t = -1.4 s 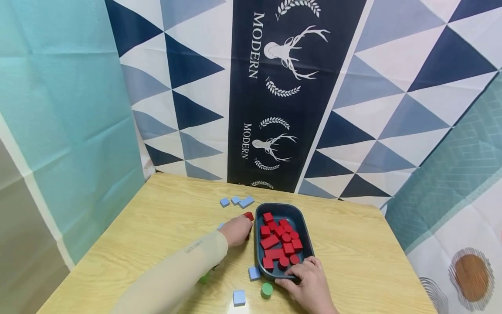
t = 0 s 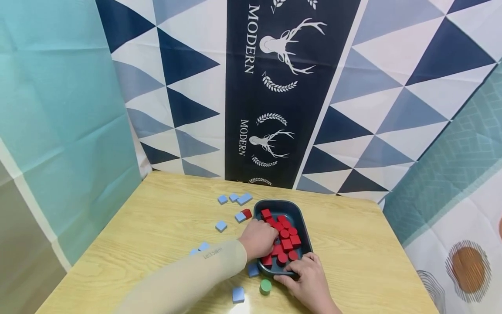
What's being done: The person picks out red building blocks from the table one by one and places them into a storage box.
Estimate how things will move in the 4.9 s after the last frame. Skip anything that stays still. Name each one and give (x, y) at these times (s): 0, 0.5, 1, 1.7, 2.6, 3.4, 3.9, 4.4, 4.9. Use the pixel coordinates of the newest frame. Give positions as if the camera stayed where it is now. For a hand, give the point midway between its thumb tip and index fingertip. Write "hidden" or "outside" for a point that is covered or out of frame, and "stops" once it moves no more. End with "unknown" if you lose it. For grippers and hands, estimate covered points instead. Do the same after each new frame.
red square block: (247, 214) (247, 214) (247, 214) hidden hidden (246, 229) (246, 230) (247, 227) (249, 204)
left hand: (281, 243) (280, 237) (283, 239) (274, 212) (256, 219) (249, 227) (252, 226) (254, 222) (259, 206)

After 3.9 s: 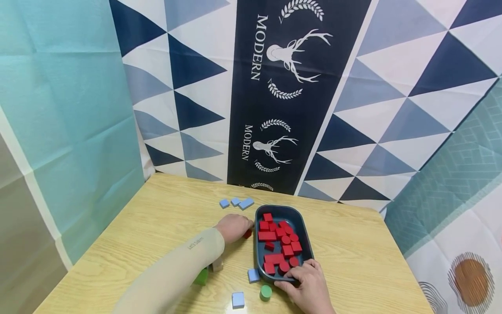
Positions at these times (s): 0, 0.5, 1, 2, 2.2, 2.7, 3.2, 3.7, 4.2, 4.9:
red square block: (248, 234) (248, 231) (252, 208) hidden hidden hidden hidden hidden hidden hidden
left hand: (253, 230) (256, 227) (262, 210) (286, 252) (286, 252) (287, 252) (287, 248) stops

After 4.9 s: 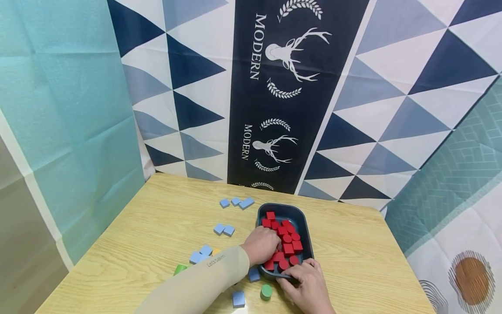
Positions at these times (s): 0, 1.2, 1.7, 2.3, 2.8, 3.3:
left hand: (284, 249) (284, 250) (286, 250) (266, 245) (215, 241) (208, 246)

